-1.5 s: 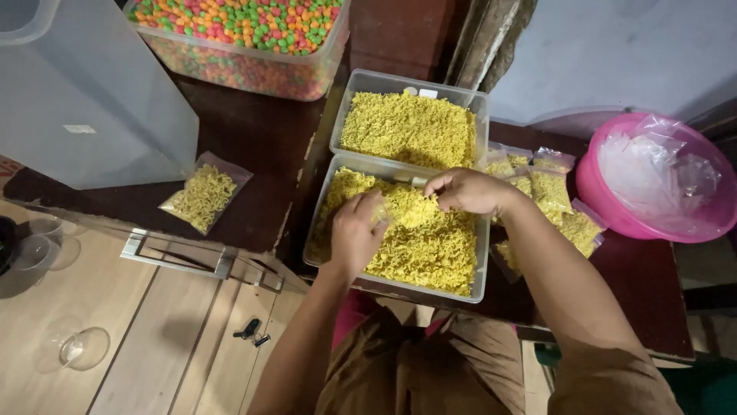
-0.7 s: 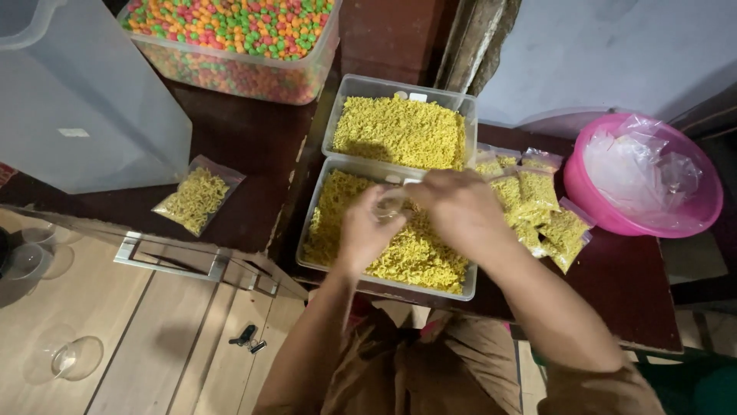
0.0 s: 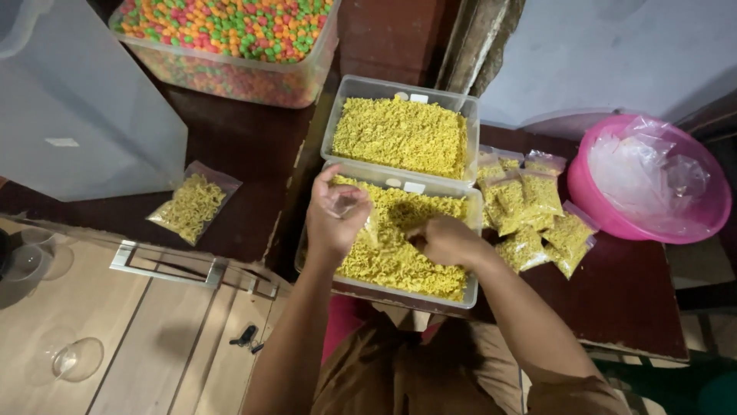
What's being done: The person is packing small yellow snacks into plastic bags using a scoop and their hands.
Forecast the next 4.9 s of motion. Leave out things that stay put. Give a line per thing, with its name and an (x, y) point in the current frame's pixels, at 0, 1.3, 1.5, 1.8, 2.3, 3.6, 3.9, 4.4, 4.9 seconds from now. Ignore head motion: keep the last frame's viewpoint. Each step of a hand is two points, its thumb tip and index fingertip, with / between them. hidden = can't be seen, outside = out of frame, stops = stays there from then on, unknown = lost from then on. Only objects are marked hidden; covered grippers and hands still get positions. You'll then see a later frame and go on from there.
small translucent plastic scoop: (405, 234) (393, 204) (388, 206) (398, 202) (408, 214) (406, 205) (399, 205) (407, 206) (399, 219)
small zip bag for yellow snacks: (358, 216) (384, 219) (382, 218) (375, 220) (365, 228) (389, 222) (393, 219) (393, 217) (395, 225)
left hand: (371, 206)/(342, 170) (403, 229)/(377, 170) (399, 227)/(367, 167) (396, 221)/(356, 161) (370, 216)/(338, 159) (408, 232)/(397, 194) (418, 234)/(398, 199) (407, 227)/(393, 191) (414, 233)/(402, 192)
right hand: (409, 243)/(412, 246) (410, 204)/(391, 197) (397, 209)/(400, 210) (435, 198)/(420, 201) (427, 213)/(418, 214) (428, 192)/(415, 194) (408, 201)/(400, 203) (433, 197)/(426, 205) (422, 218)/(411, 221)

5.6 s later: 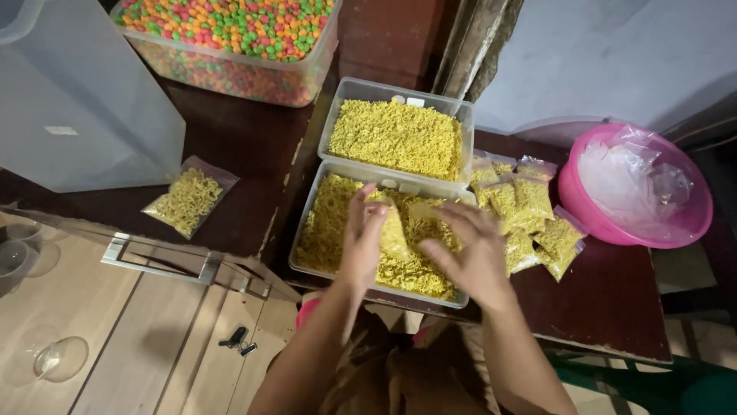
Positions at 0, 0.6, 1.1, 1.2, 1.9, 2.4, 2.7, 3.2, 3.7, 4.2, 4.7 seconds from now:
small zip bag for yellow snacks: (390, 231) (360, 220) (362, 219) (364, 222) (402, 234) (412, 231) (419, 231) (420, 238) (424, 247) (425, 249) (421, 254)
left hand: (391, 208)/(378, 186) (375, 210)/(359, 189) (375, 211)/(372, 198) (379, 214)/(378, 202) (395, 225)/(398, 229) (390, 208)/(392, 215) (392, 209)/(395, 215) (413, 231)/(417, 224) (416, 236)/(420, 237) (413, 240)/(419, 238) (427, 258)/(422, 233)
right hand: (420, 232)/(426, 210) (439, 226)/(431, 203) (440, 229)/(426, 215) (428, 231)/(420, 213) (420, 234)/(416, 230) (435, 217)/(433, 221) (445, 215)/(439, 218) (445, 223)/(440, 221) (432, 240)/(431, 237) (441, 238)/(440, 234) (432, 247)/(432, 247)

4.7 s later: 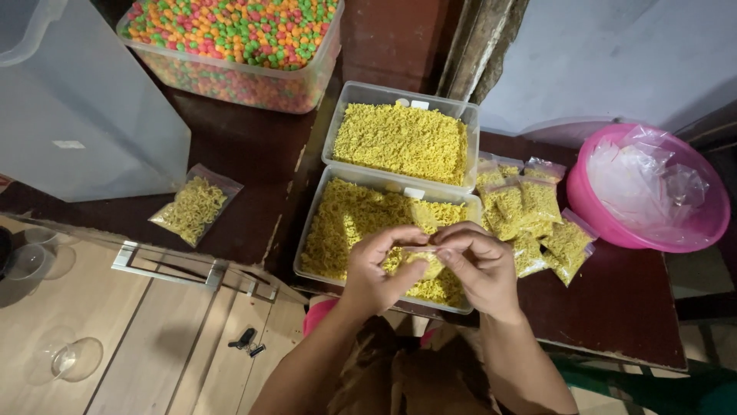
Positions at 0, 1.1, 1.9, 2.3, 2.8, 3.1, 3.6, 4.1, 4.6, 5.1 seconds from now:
small zip bag for yellow snacks: (424, 261) (421, 256) (417, 260) (415, 246) (428, 231) (429, 234) (430, 247) (426, 244) (429, 237) (435, 231)
left hand: (430, 265)/(425, 239) (411, 248)/(416, 243) (421, 253)/(421, 241) (399, 226)/(406, 220) (417, 252)/(408, 218) (427, 261)/(388, 194) (438, 270)/(421, 218) (419, 262)/(417, 238) (421, 262)/(395, 203) (426, 248)/(409, 216)
right hand: (435, 253)/(435, 253) (442, 245)/(438, 241) (426, 253)/(423, 255) (409, 273)/(426, 261) (455, 235)/(454, 201) (437, 242)/(442, 228) (433, 250)/(441, 231) (427, 258)/(432, 219) (435, 249)/(445, 213) (443, 256)/(453, 215)

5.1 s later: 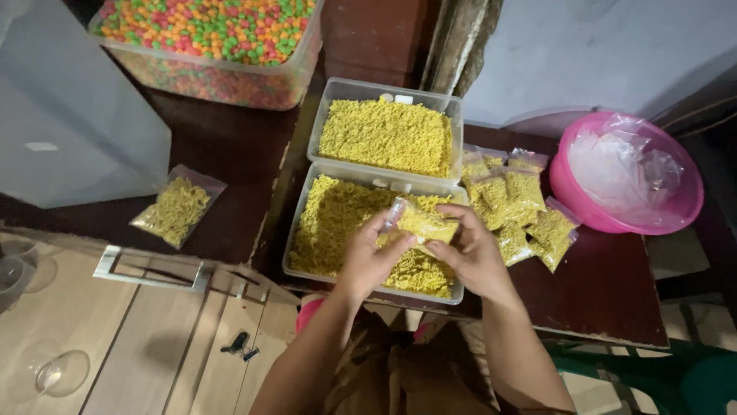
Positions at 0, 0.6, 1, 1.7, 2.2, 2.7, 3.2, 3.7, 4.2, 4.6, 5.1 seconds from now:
small translucent plastic scoop: (410, 208) (410, 208) (410, 208) (410, 208) hidden hidden hidden hidden (412, 210) (407, 208) (392, 233)
small zip bag for yellow snacks: (423, 224) (596, 213) (555, 209) stops
small zip bag for yellow snacks: hidden hidden hidden hidden (408, 216) (397, 220) (392, 223) (381, 224) (365, 233) (344, 217) (358, 233)
left hand: (415, 242)/(398, 211) (401, 230)/(386, 201) (399, 232)/(389, 208) (389, 229)/(385, 215) (403, 247)/(398, 230) (381, 228)/(383, 222) (384, 233)/(382, 227) (387, 236)/(380, 234) (385, 233)/(372, 223) (358, 214)/(353, 204) (365, 228)/(368, 215)
right hand: (432, 249)/(441, 209) (587, 225)/(605, 213) (634, 201)/(623, 194) (637, 164)/(634, 164) (427, 185)/(428, 180) (411, 210)/(415, 200) (405, 218)/(405, 210) (392, 235)/(385, 221) (420, 213)/(418, 203) (424, 217)/(409, 205) (406, 242)/(396, 242)

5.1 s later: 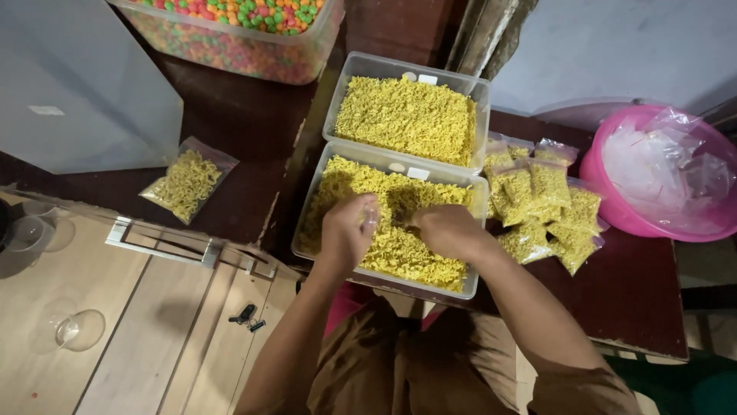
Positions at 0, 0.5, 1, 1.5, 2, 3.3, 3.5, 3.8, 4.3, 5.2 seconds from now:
small translucent plastic scoop: (405, 221) (401, 212) (388, 210) (397, 191) (399, 223) (389, 203) (399, 186) (396, 214) (398, 209) (402, 207)
small zip bag for yellow snacks: (370, 219) (372, 223) (376, 222) (375, 216) (378, 226) (376, 219) (369, 218) (368, 220) (374, 222) (391, 221)
left hand: (378, 215)/(381, 201) (374, 223)/(381, 208) (391, 232)/(382, 201) (386, 237)/(377, 200) (379, 228)/(385, 209) (385, 236)/(374, 192) (389, 229)/(372, 190) (380, 225)/(376, 197) (378, 235)/(379, 185) (405, 231)/(394, 193)
right hand: (420, 232)/(408, 231) (427, 205)/(411, 206) (407, 211)/(395, 214) (430, 190)/(422, 194) (419, 223)/(410, 223) (416, 200)/(405, 202) (429, 189)/(421, 186) (421, 209)/(412, 213) (424, 207)/(417, 213) (424, 206)/(417, 210)

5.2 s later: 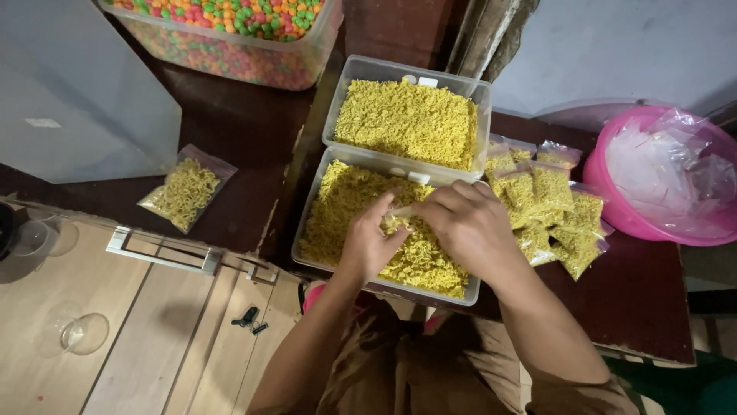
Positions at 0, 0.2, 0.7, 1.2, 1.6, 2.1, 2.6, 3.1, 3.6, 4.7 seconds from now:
small translucent plastic scoop: (402, 212) (409, 211) (430, 209) hidden hidden hidden hidden hidden hidden hidden
small zip bag for yellow snacks: (391, 225) (393, 224) (393, 223) (402, 233) (404, 231) (417, 229) (421, 229) (424, 227) (423, 231) (424, 241)
left hand: (406, 235)/(394, 197) (408, 235)/(396, 195) (400, 232)/(399, 187) (400, 243)/(388, 177) (406, 247)/(392, 179) (400, 220)/(404, 212) (398, 220)/(403, 223) (406, 212)/(411, 217) (408, 221)/(415, 220) (421, 233)/(422, 233)
right hand: (425, 211)/(418, 215) (437, 211)/(427, 210) (457, 207)/(450, 205) (416, 229)/(411, 230) (414, 229)/(411, 229) (434, 217)/(433, 221) (443, 217)/(439, 221) (448, 212)/(443, 218) (443, 221)/(440, 223) (432, 237)/(431, 235)

